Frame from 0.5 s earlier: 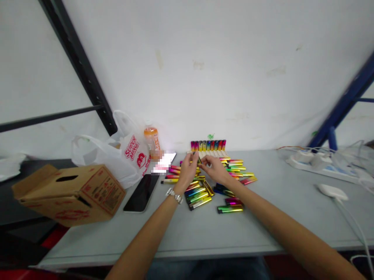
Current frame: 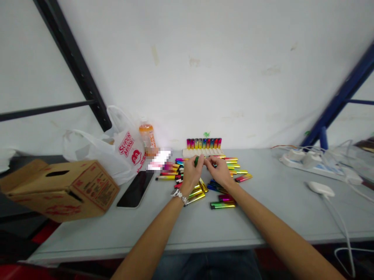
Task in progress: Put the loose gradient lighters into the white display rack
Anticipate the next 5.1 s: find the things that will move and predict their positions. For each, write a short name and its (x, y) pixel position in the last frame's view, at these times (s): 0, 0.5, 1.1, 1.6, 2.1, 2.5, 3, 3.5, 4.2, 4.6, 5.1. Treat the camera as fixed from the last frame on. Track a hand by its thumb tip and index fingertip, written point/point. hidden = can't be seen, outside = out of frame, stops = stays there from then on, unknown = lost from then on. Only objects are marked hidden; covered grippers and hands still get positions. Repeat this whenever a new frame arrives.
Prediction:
green-gold gradient lighter: (196, 161) (196, 162) (199, 162) (186, 145) stops
blue-gold gradient lighter: hidden hidden hidden (198, 161) (198, 161) (198, 161) (198, 161) (197, 160) (212, 149) (214, 161) (215, 160)
left hand: (202, 155)/(201, 166) (203, 157)/(200, 168) (199, 159)/(202, 158) (183, 167)/(185, 166) (187, 173)/(189, 173) (187, 172)/(190, 173) (187, 172)/(189, 174) (188, 172)/(189, 174) (195, 158)/(198, 159) (200, 166)/(204, 167) (201, 167)/(205, 168)
right hand: (205, 159)/(207, 168) (203, 161)/(206, 170) (198, 163)/(198, 161) (187, 142)/(188, 142) (184, 141)/(183, 142) (183, 139)/(183, 140) (186, 141)/(184, 141) (200, 164)/(195, 159) (208, 148)/(207, 151) (214, 152)/(213, 164) (215, 152)/(214, 163)

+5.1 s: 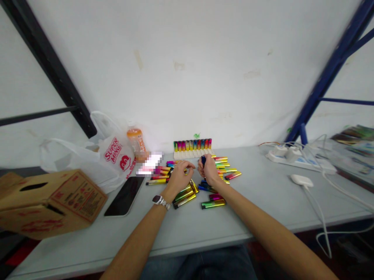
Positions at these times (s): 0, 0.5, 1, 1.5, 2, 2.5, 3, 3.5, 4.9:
blue-gold gradient lighter: (203, 161) (199, 159) (191, 146) stops
green-gold gradient lighter: hidden hidden hidden hidden (182, 169) (189, 164) (195, 163) (203, 162) (186, 148)
left hand: (191, 169)/(194, 170) (189, 170)/(192, 170) (185, 169)/(189, 171) (187, 174)/(187, 172) (187, 176)/(186, 175) (192, 165)/(189, 160) (198, 166)/(195, 164) (194, 165)/(193, 168) (187, 173)/(187, 173)
right hand: (204, 153)/(203, 165) (194, 153)/(196, 154) (192, 145)/(190, 143) (191, 145)/(189, 141) (190, 169)/(187, 167) (195, 157)/(196, 165) (194, 156)/(198, 169) (203, 151)/(200, 165) (187, 146)/(186, 146)

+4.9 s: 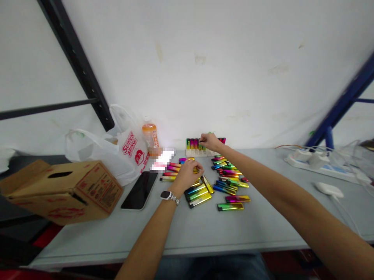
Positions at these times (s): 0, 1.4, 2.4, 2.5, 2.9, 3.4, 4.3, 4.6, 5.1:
pink-gold gradient lighter: hidden (206, 150) (220, 158) (219, 158) (217, 158) (200, 148) (196, 145) stops
right hand: (201, 143)/(200, 143) (204, 151)/(204, 149) (221, 146)/(217, 162) (219, 148)/(217, 163) (217, 149)/(213, 160) (199, 146)/(198, 143) (195, 143)/(196, 140) (208, 154)/(202, 147) (220, 162)/(216, 159)

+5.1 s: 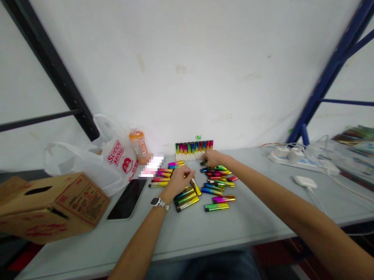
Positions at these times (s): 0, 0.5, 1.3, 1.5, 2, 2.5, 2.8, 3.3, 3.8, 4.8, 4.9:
green-gold gradient lighter: (205, 159) (200, 159) (203, 163) (202, 162) (191, 156) (181, 149) stops
left hand: (195, 171)/(194, 180) (195, 170)/(191, 179) (195, 170)/(192, 179) (194, 170)/(193, 179) (193, 171)/(192, 180) (193, 172)/(192, 180) (193, 172)/(192, 180) (193, 172)/(192, 181) (202, 172)/(202, 170) (196, 172)/(195, 175) (196, 172)/(195, 176)
right hand: (208, 165)/(204, 162) (200, 148)/(197, 150) (203, 154)/(199, 160) (202, 155)/(200, 159) (189, 154)/(190, 152) (181, 147)/(179, 146) (181, 147)/(179, 147) (186, 151)/(182, 144) (214, 161)/(210, 157) unknown

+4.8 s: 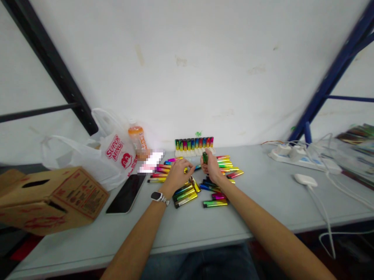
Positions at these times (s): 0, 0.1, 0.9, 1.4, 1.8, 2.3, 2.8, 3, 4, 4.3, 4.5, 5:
green-gold gradient lighter: (206, 158) (205, 159) (204, 157) (201, 143) (198, 144) (202, 144) (199, 151) (201, 154) (197, 144) stops
blue-gold gradient lighter: hidden hidden hidden (199, 167) (199, 167) (199, 167) (199, 167) (199, 167) (199, 167) (199, 163) (197, 160) (186, 154)
left hand: (194, 168)/(193, 171) (195, 168)/(194, 172) (198, 170)/(196, 174) (197, 171)/(195, 174) (197, 171)/(196, 174) (196, 171)/(195, 174) (201, 155)/(199, 155) (202, 160)/(202, 153) (195, 169)/(193, 168) (196, 164)/(195, 164) (197, 158)/(195, 159) (190, 148)/(190, 151)

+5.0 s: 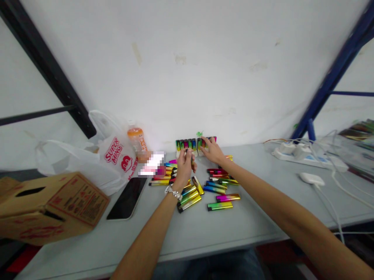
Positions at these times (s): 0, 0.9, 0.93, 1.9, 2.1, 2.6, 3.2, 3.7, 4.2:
blue-gold gradient lighter: (189, 155) (193, 162) (193, 162) (205, 144) (204, 144) stops
left hand: (193, 149)/(192, 152) (191, 153)/(196, 166) (191, 153)/(196, 166) (190, 153)/(199, 161) (189, 152)/(199, 162) (190, 153)/(199, 163) (199, 157)/(203, 165) (226, 178)/(220, 166) (232, 205)/(214, 167)
right hand: (201, 147)/(201, 139) (203, 154)/(201, 161) (202, 154)/(201, 161) (206, 142)/(205, 141) (204, 141)/(202, 141) (205, 143)/(204, 138) (214, 151)/(215, 144) (218, 161)/(216, 159) (208, 159)/(205, 158)

